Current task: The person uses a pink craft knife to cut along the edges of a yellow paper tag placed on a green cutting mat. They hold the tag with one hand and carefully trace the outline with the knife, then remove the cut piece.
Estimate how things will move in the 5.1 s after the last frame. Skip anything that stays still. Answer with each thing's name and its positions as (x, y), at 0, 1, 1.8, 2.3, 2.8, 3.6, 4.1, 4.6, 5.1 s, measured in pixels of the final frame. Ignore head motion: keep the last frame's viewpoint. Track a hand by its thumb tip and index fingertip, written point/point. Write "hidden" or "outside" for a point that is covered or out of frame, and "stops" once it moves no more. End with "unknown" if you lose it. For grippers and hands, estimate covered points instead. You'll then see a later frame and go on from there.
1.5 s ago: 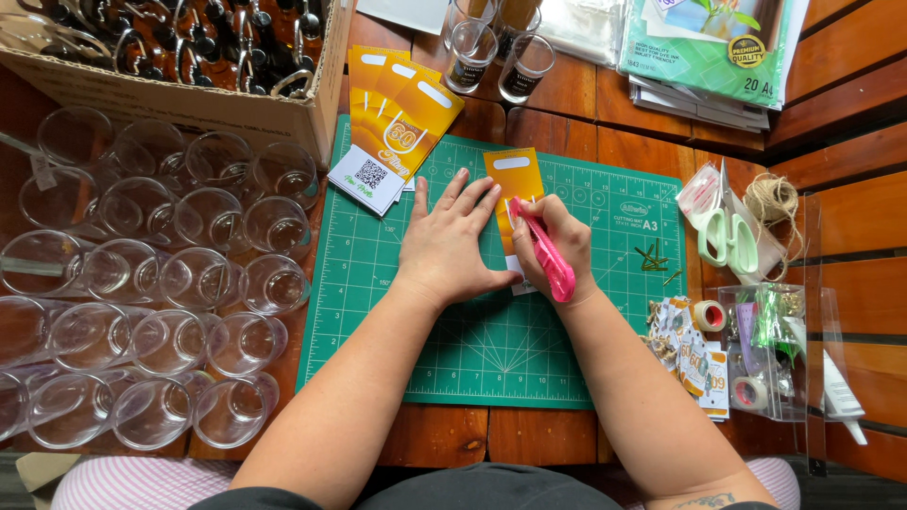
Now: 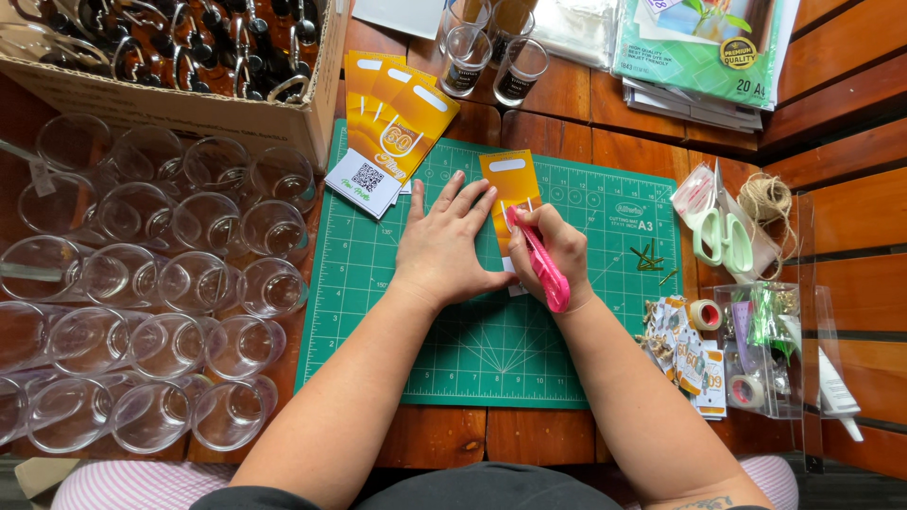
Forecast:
pink craft knife: (543, 264) (544, 267) (545, 272) (547, 275) (552, 274) (553, 275) (562, 271) (566, 271) (570, 268)
right hand: (515, 227)/(519, 225) (518, 233)/(524, 232) (520, 239)/(525, 237) (521, 241)/(527, 237) (523, 243)/(529, 236) (522, 246)/(529, 239) stops

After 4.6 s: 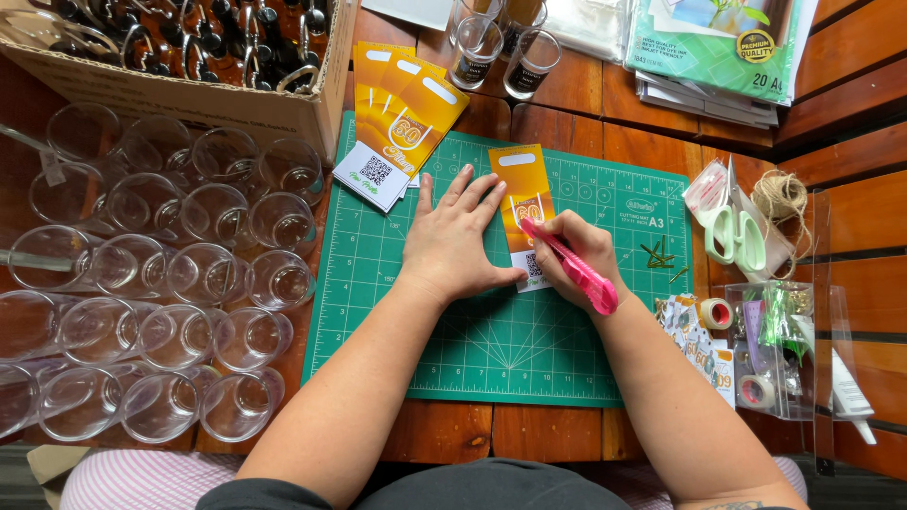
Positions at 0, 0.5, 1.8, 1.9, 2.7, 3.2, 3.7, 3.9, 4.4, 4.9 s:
pink craft knife: (575, 268) (580, 264) (590, 257) (590, 257) (595, 256) (598, 254) (598, 246) (617, 223) (580, 267) (578, 251)
left hand: (525, 274)/(504, 186) (526, 274)/(504, 186) (526, 274)/(504, 186) (526, 274)/(504, 186) (525, 274)/(504, 185) (526, 274)/(504, 186) (527, 278)/(508, 187) (526, 280)/(508, 188) (517, 274)/(498, 199) (492, 228)/(502, 202)
right hand: (536, 240)/(541, 236) (537, 241)/(544, 237) (543, 244)/(548, 242) (543, 243)/(548, 242) (547, 242)/(549, 240) (548, 243)/(554, 245) (548, 233)/(545, 231) (562, 214)/(561, 199) (561, 229)/(567, 218) (551, 215)/(559, 200)

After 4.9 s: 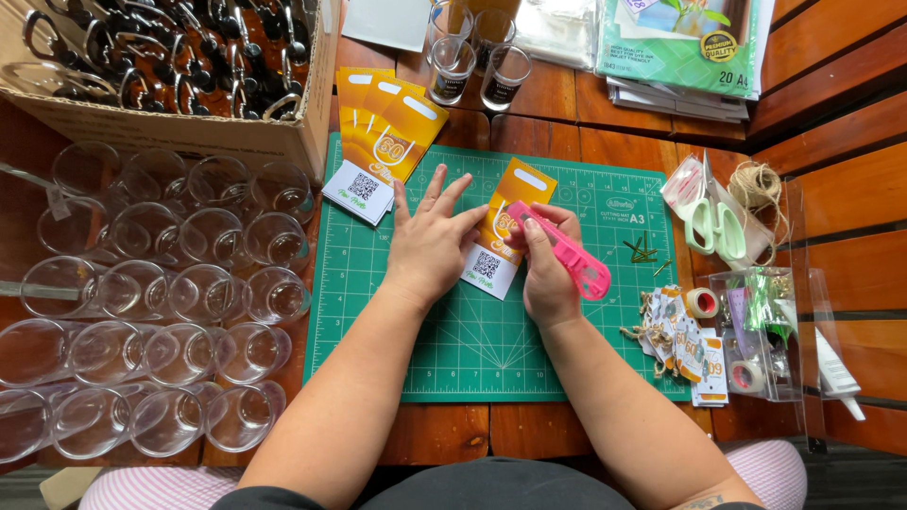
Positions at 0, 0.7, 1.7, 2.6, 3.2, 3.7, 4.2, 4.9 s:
pink craft knife: (561, 251) (572, 242) (545, 244) (538, 250) (536, 252) (541, 252) (547, 249) (551, 247)
left hand: (478, 234)/(486, 209) (501, 282)/(484, 207) (490, 243)/(483, 195) stops
right hand: (533, 218)/(540, 204) (545, 208)/(554, 195) (505, 220)/(506, 203) (499, 225)/(499, 212) (500, 229)/(504, 223) (501, 229)/(505, 224) stops

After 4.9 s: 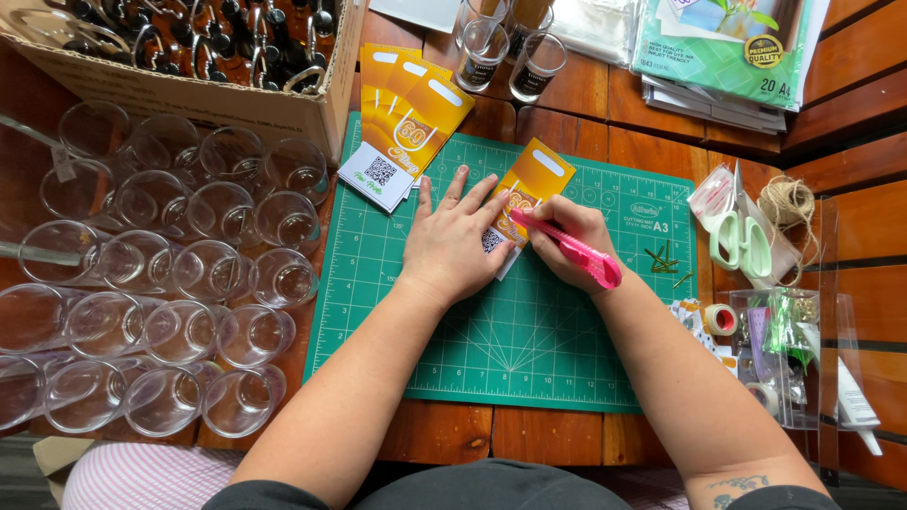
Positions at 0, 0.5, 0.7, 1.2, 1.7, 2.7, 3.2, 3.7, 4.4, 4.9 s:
pink craft knife: (572, 249) (575, 244) (578, 243) (582, 242) (585, 241) (625, 186) (578, 200) (592, 255) (555, 272) (553, 274)
left hand: (511, 246)/(508, 194) (511, 246)/(508, 195) (511, 246)/(507, 195) (510, 247)/(507, 194) (510, 247)/(507, 194) (521, 266)/(498, 184) (507, 273)/(513, 222) (502, 252)/(508, 219) stops
right hand: (527, 230)/(532, 225) (528, 228)/(533, 224) (527, 230)/(532, 225) (534, 233)/(537, 227) (536, 235)/(537, 228) (574, 175)/(570, 156) (541, 175)/(542, 157) (558, 219)/(563, 207) (527, 241)/(538, 229) (524, 242)/(536, 231)

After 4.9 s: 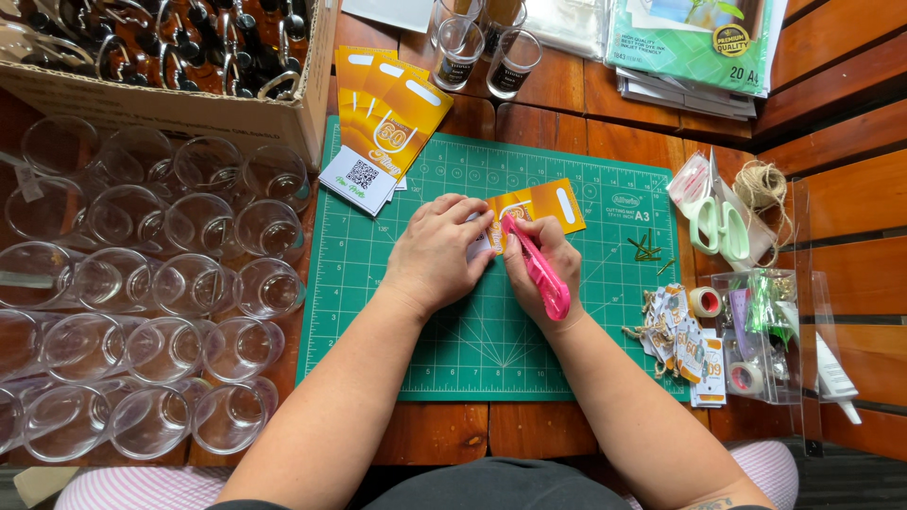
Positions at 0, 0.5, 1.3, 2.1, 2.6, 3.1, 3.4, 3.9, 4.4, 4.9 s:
pink craft knife: (540, 269) (537, 271) (545, 271) (546, 274) (549, 272) (553, 272) (555, 270) (563, 267) (566, 269) (571, 264)
right hand: (510, 239)/(521, 228) (511, 240)/(521, 235) (514, 242)/(523, 238) (514, 244)/(523, 238) (515, 244)/(525, 238) (515, 245)/(525, 238) (516, 246)/(525, 238) (521, 248)/(530, 239) stops

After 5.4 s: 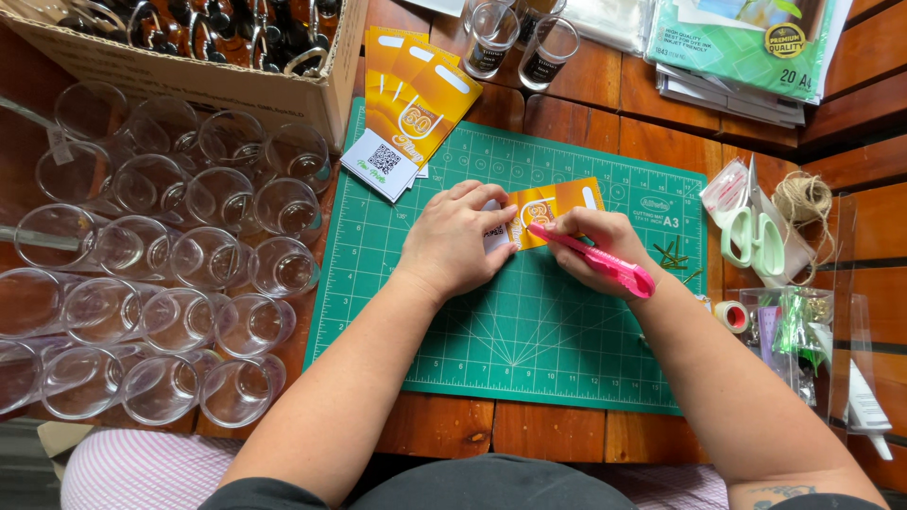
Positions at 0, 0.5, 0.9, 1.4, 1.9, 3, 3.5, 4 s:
pink craft knife: (598, 261) (603, 259) (606, 257) (631, 198) (604, 249) (607, 221) (577, 251) (572, 253)
left hand: (509, 250)/(516, 216) (509, 250)/(515, 216) (507, 251)/(515, 217) (510, 253)/(517, 214) (499, 212)/(507, 199) (507, 231)/(502, 210) (510, 230)/(513, 204) (509, 229)/(513, 205)
right hand: (551, 250)/(557, 240) (556, 250)/(563, 241) (556, 249)/(559, 241) (580, 191)/(577, 173) (568, 213)/(573, 195) (563, 196)/(570, 184) (544, 215)/(551, 205) (537, 219)/(546, 209)

